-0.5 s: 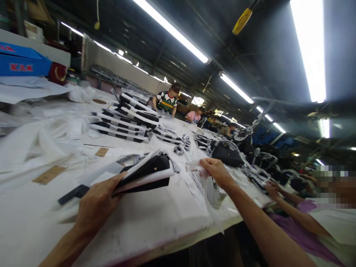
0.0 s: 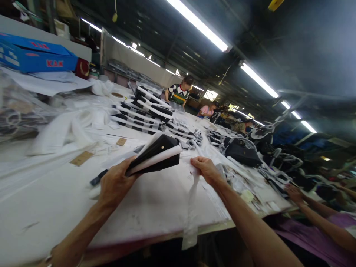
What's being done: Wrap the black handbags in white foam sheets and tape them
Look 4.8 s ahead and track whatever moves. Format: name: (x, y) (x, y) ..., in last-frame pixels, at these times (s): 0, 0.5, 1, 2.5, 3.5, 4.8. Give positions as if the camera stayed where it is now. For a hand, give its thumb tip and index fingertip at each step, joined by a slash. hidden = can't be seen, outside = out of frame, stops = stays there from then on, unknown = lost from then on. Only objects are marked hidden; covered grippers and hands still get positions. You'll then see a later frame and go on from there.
translucent white wrapping strip: (191, 204) (182, 188) (180, 193) (180, 193) (184, 182) (181, 184)
right hand: (191, 159)/(194, 165) (189, 151)/(186, 154) (186, 187)/(185, 183) unknown

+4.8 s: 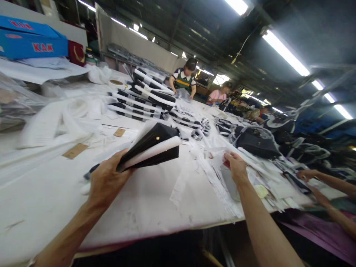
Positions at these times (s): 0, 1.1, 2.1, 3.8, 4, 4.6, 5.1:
black handbag with white foam sheets: (149, 147) (144, 140) (145, 139) (159, 157) (165, 156) (170, 175) (168, 174)
translucent white wrapping strip: (181, 182) (181, 182) (198, 191) (169, 203) (169, 203) (169, 203) (161, 219)
left hand: (130, 164)/(128, 149) (131, 160)/(122, 146) (130, 160)/(123, 145) (136, 168)/(141, 156) (143, 167)/(147, 156) (159, 185)/(168, 180) (160, 185)/(168, 179)
right hand: (223, 153)/(224, 152) (191, 182)/(188, 181) (190, 174)/(191, 170) (192, 149)/(195, 143) (204, 145)/(205, 142) (186, 158)/(187, 157) (185, 152)/(186, 155)

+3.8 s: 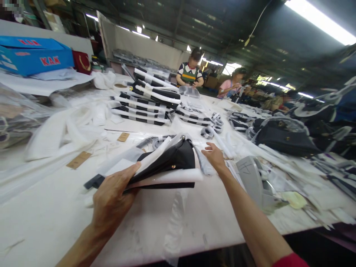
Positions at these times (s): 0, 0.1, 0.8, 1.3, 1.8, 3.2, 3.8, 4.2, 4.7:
black handbag with white foam sheets: (161, 165) (168, 165) (176, 185) (175, 183) (174, 183) (172, 188) stops
translucent white wrapping strip: (176, 222) (176, 222) (176, 222) (165, 247) (177, 192) (180, 239) (173, 252) outside outside
left hand: (136, 179)/(140, 166) (143, 178)/(146, 166) (164, 198)/(175, 191) (165, 197)/(175, 190) (164, 196)/(175, 189) (176, 208)/(188, 202) (179, 211)/(189, 202) (176, 212)/(188, 208) (178, 212)/(185, 203)
right hand: (203, 150)/(206, 143) (216, 145)/(218, 142) (196, 161)/(197, 159) (194, 154)/(196, 157) (191, 175)/(190, 175) (182, 266)/(172, 251) outside (181, 255)/(175, 253) (189, 208)/(187, 210)

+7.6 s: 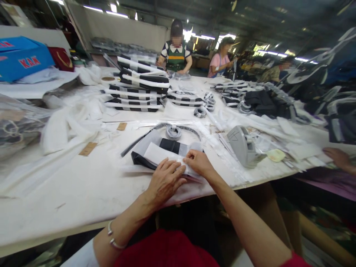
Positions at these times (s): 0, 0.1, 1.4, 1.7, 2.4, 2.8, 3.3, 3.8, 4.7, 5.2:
translucent white wrapping strip: (192, 157) (193, 157) (193, 159) (193, 159) (187, 161) (185, 160) (184, 158) stops
left hand: (185, 180)/(186, 168) (184, 180)/(186, 169) (181, 175)/(185, 168) (181, 175)/(185, 168) (184, 178)/(186, 168) (184, 178)/(186, 167) (183, 177)/(185, 169) (156, 167)/(158, 159) (148, 171)/(147, 164) (144, 170)/(141, 166)
right hand: (186, 160)/(188, 162) (186, 159)/(187, 161) (270, 150)/(270, 154) (259, 162)/(265, 169) (185, 164)/(191, 163) (183, 163)/(185, 155) (175, 152)/(173, 150) (178, 172)/(174, 162) (160, 172)/(159, 157) (156, 172)/(156, 160)

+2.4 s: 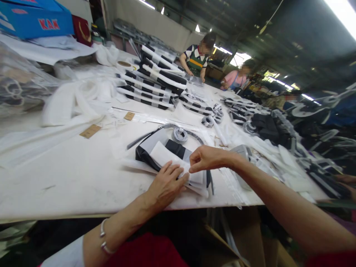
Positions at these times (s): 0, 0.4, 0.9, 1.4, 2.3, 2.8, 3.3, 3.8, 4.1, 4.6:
left hand: (185, 186)/(189, 177) (185, 186)/(189, 175) (183, 184)/(188, 177) (160, 169)/(163, 160) (150, 170)/(151, 163) (147, 168)/(145, 163) (143, 176)/(151, 162) (142, 172)/(154, 158) (147, 166)/(154, 164) (142, 173)/(153, 166)
right hand: (192, 172)/(198, 173) (186, 170)/(189, 162) (184, 158)/(181, 155) (181, 178)/(179, 167) (163, 175)/(166, 158) (158, 174)/(161, 160) (154, 179)/(158, 163) (155, 174)/(158, 161) (158, 173)/(157, 162) (159, 173)/(156, 163)

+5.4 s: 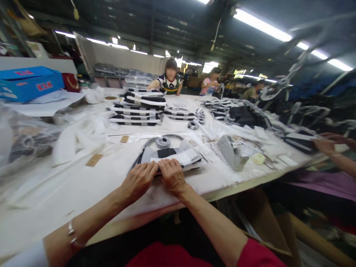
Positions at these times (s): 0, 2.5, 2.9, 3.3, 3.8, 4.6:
black handbag with white foam sheets: (169, 156) hidden hidden (158, 153) (156, 152) (163, 161)
translucent white wrapping strip: (184, 155) hidden hidden (167, 149) (164, 145) (178, 157)
translucent white wrapping strip: hidden (217, 158) (217, 156) (193, 176) (183, 194) (160, 199)
right hand: (161, 172)/(159, 163) (222, 154)/(223, 156) (218, 148)/(218, 150) (187, 189)/(189, 189) (172, 168)/(177, 158) (191, 181)/(183, 176)

